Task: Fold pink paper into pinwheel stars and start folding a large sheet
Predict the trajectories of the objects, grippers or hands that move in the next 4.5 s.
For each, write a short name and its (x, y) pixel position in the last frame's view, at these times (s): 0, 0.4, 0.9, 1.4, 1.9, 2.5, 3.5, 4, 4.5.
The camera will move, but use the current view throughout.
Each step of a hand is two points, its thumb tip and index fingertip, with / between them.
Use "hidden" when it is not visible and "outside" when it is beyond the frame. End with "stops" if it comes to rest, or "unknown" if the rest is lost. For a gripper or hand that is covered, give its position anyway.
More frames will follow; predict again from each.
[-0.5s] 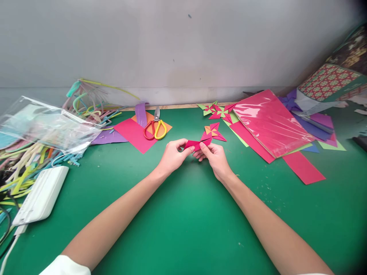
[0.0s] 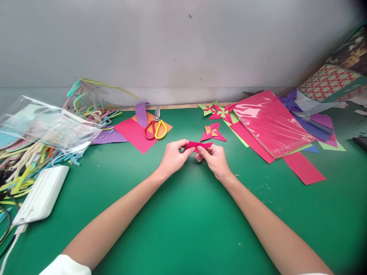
folded pink paper piece: (197, 145) (197, 145) (196, 145) (190, 154) (201, 140) (194, 143) stops
left hand: (194, 148)/(193, 152) (193, 147)/(192, 152) (192, 148)/(193, 152) (189, 155)/(191, 160) (195, 144)/(190, 140) (196, 147)/(196, 147) (191, 143)/(191, 147) (191, 142)/(190, 145) (189, 141)/(186, 145)
right hand: (198, 146)/(196, 151) (195, 150)/(195, 149) (197, 150)/(198, 142) (193, 157)/(192, 157) (201, 144)/(202, 144) (197, 147)/(196, 147) (197, 148)/(197, 148) stops

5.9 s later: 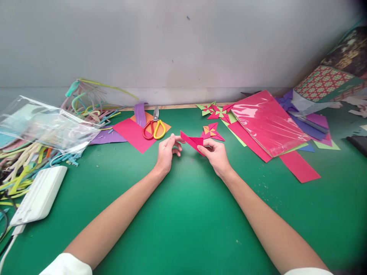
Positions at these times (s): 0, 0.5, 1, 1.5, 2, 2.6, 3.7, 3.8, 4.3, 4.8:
folded pink paper piece: (193, 142) (185, 144) (194, 143) (197, 143) (196, 149) (187, 146) (191, 144) (192, 143) stops
left hand: (178, 135)/(184, 143) (191, 145)/(188, 150) (191, 147)/(193, 152) (195, 152)/(192, 154) (194, 151)/(192, 154) (189, 146)/(188, 132) (189, 146)/(189, 146) (189, 146)/(188, 145) (193, 149)/(191, 146) (192, 148)/(189, 146)
right hand: (195, 146)/(198, 149) (194, 148)/(195, 151) (205, 139)/(204, 144) (198, 145)/(197, 144) (197, 146)/(201, 145) (196, 152)/(188, 148) (194, 146)/(194, 147) (196, 145)/(197, 146) (201, 143)/(202, 146) (195, 146)/(202, 143)

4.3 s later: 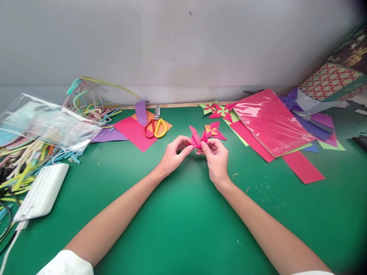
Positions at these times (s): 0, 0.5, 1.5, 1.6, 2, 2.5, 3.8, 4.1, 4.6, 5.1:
left hand: (194, 148)/(192, 145) (193, 147)/(190, 145) (193, 147)/(190, 137) (194, 147)/(191, 139) (193, 146)/(191, 147) (192, 144)/(189, 148) (194, 148)/(190, 150) (192, 146)/(188, 149) (185, 141)/(183, 144) (193, 144)/(190, 148)
right hand: (203, 142)/(204, 145) (197, 145)/(203, 142) (197, 145)/(199, 144) (198, 145)/(200, 144) (198, 144)/(200, 144) (199, 144)/(200, 145) (196, 146)/(199, 146) (196, 145)/(199, 145) (200, 142)/(204, 143) (198, 145)/(201, 144)

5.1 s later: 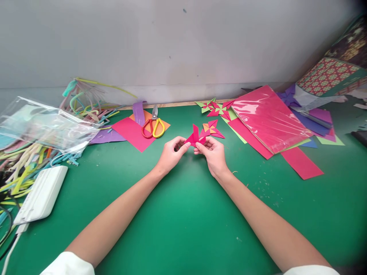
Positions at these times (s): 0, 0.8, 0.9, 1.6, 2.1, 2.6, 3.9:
folded pink paper piece: (195, 138) (190, 142) (189, 141) (187, 140) (188, 140) (189, 139) (192, 138)
right hand: (196, 143)/(199, 142) (192, 146)/(195, 146) (192, 146)/(194, 145) (190, 146)/(192, 153) (191, 146)/(192, 152) (192, 145)/(195, 151) (194, 144)/(194, 142)

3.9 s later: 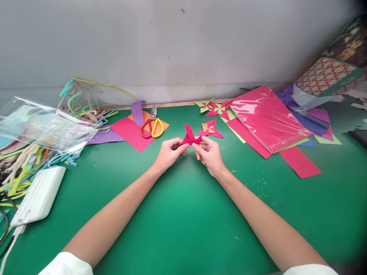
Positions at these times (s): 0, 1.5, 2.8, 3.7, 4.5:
folded pink paper piece: (190, 137) (185, 151) (188, 145) (194, 141) (199, 138)
left hand: (191, 145)/(187, 148) (185, 141)/(183, 144) (188, 143)/(184, 137) (190, 144)/(189, 143) (187, 144)/(187, 143)
right hand: (193, 143)/(193, 142) (189, 153)/(182, 150) (187, 152)/(186, 150) (193, 144)/(197, 144) (197, 141)/(202, 135)

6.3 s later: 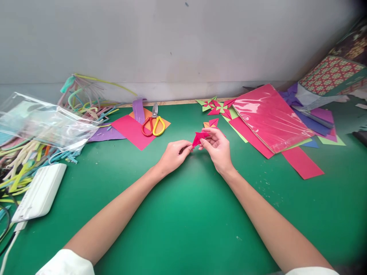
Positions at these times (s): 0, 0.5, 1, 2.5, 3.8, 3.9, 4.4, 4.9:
left hand: (192, 147)/(195, 150) (193, 146)/(196, 142) (191, 143)/(193, 141) (190, 142)/(190, 142) (186, 142)/(189, 144) stops
right hand: (201, 139)/(203, 131) (200, 139)/(204, 133) (194, 143)/(197, 141) (193, 144)/(194, 143) (199, 143)/(199, 144) (200, 143)/(201, 144) (200, 139)/(200, 139) (198, 142)/(198, 141)

